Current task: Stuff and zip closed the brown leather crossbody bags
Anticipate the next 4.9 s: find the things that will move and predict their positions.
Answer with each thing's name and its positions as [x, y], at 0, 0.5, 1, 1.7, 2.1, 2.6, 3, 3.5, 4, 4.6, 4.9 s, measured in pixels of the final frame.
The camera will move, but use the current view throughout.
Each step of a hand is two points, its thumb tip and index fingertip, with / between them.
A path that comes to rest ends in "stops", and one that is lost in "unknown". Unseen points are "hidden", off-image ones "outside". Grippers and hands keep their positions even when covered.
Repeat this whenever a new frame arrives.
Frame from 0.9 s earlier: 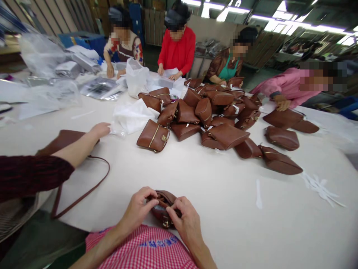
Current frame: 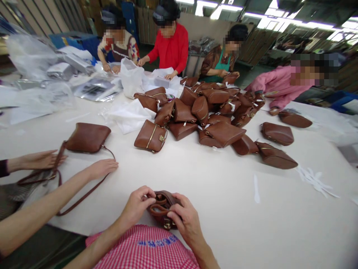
left hand: [154, 200]/[155, 199] [155, 199]/[160, 198] [156, 202]/[157, 206] [154, 197]/[153, 203] [154, 200]/[154, 196] [154, 198]/[154, 196] [155, 209]/[149, 213] [149, 197]/[152, 183] [147, 198]/[154, 199] [147, 198]/[150, 198] [156, 199]/[162, 201]
right hand: [171, 211]/[169, 214] [169, 207]/[169, 211] [168, 207]/[167, 210] [165, 219]/[169, 196] [165, 205]/[160, 202] [171, 216]/[162, 202] [175, 210]/[173, 210] [174, 211]/[172, 214] [170, 211]/[165, 212] [172, 208]/[169, 210] [165, 208]/[163, 195]

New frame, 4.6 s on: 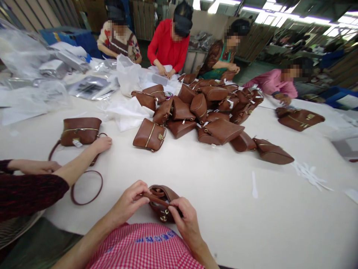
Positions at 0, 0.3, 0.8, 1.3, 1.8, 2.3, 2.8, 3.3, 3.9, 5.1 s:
brown leather crossbody bag: [163, 203] [163, 205] [162, 205] [166, 207] [168, 202] [169, 204] [172, 203] [174, 210] [163, 212] [170, 217]
left hand: [147, 198]/[151, 198] [156, 199]/[162, 201] [152, 192]/[157, 190] [154, 190]/[157, 194] [175, 225]/[172, 213] [168, 206]/[169, 207] [171, 203]/[171, 205] [159, 195]/[157, 202] [151, 196]/[152, 192] [159, 207]/[167, 203]
right hand: [172, 207]/[170, 209] [166, 207]/[163, 194] [163, 200]/[166, 207] [174, 198]/[171, 204] [177, 217]/[175, 214] [178, 214]/[178, 212] [179, 213]/[179, 211] [190, 220]/[188, 220] [163, 204]/[161, 200] [169, 218]/[168, 206]

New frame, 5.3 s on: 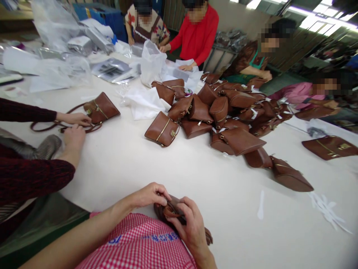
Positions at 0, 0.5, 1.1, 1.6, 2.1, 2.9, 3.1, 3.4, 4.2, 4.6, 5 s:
brown leather crossbody bag: [175, 216] [181, 220] [180, 221] [178, 220] [179, 220] [179, 221] [179, 222] stops
left hand: [165, 204]/[171, 202] [167, 216]/[177, 213] [168, 216]/[172, 214] [161, 213]/[171, 205] [170, 212]/[170, 207] [168, 214]/[168, 210] [170, 212]/[167, 210] [168, 214]/[170, 210] [165, 210]/[171, 214] [169, 209]/[172, 216] [177, 214]/[175, 216]
right hand: [173, 215]/[176, 207] [181, 220]/[175, 216] [181, 221]/[177, 223] [184, 223]/[181, 219] [184, 221]/[181, 217] [183, 222]/[176, 216] [183, 208]/[181, 219] [180, 213]/[182, 213] [183, 215]/[185, 215] stops

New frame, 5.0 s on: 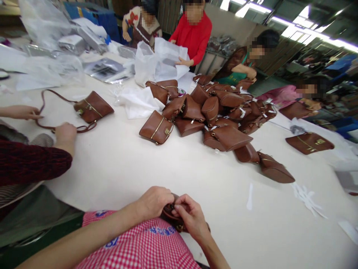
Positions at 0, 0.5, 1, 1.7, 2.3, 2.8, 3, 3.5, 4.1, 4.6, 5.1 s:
brown leather crossbody bag: [173, 214] [176, 214] [175, 218] [178, 217] [177, 217] [181, 220] [181, 219] [176, 213] [178, 211] [174, 207] [184, 211]
left hand: [171, 206]/[169, 209] [169, 213]/[173, 217] [167, 203]/[171, 204] [167, 196]/[171, 203] [165, 192]/[168, 193] [168, 201]/[173, 199] [169, 199]/[173, 202] [161, 188]/[164, 185] [166, 193]/[172, 191] [165, 192]/[169, 187] [167, 199]/[171, 195]
right hand: [175, 206]/[177, 207] [176, 203]/[180, 206] [171, 200]/[175, 201] [176, 207]/[165, 198] [168, 195]/[165, 201] [174, 197]/[171, 199] [177, 198]/[174, 204] [164, 183]/[162, 185] [173, 204]/[168, 188] [171, 193]/[166, 187] [173, 191]/[175, 198]

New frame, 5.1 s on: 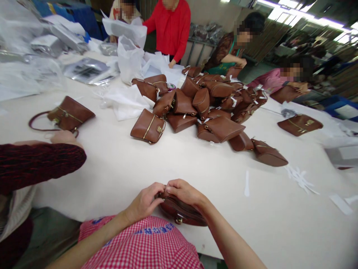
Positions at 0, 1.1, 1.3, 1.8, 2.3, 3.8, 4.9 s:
brown leather crossbody bag: [181, 209] [174, 204] [173, 205] [174, 205] [174, 205] [171, 204] [169, 203]
left hand: [162, 200]/[166, 195] [159, 191]/[165, 189] [159, 191]/[163, 186] [158, 200]/[170, 197] [157, 197]/[159, 203] [153, 202]/[160, 201] [151, 195]/[155, 200]
right hand: [168, 190]/[171, 198] [169, 191]/[166, 194] [168, 189]/[166, 193] [171, 191]/[167, 191] [170, 189]/[166, 178] [175, 209]/[170, 206] [180, 216]/[171, 207]

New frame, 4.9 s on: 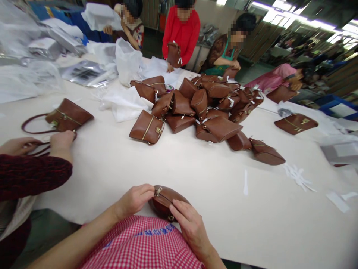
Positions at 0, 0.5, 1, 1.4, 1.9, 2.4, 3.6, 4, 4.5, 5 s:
brown leather crossbody bag: [168, 203] [168, 202] [168, 202] [168, 201] [169, 203] [169, 201] [157, 202] [165, 211] [175, 209] [176, 210]
left hand: [150, 195]/[154, 201] [152, 189]/[157, 191] [152, 190]/[155, 194] [150, 190]/[154, 194] [163, 192]/[164, 196] [158, 187]/[158, 190] [154, 196]/[163, 187] [151, 209]/[155, 199] [162, 212]/[164, 204] [162, 204]/[165, 210]
right hand: [179, 216]/[170, 207] [178, 215]/[169, 204] [178, 215]/[170, 206] [177, 215]/[169, 205] [179, 215]/[169, 205] [174, 210]/[172, 193] [163, 203]/[161, 186] [160, 210]/[153, 195] [172, 214]/[173, 199] [173, 212]/[174, 198]

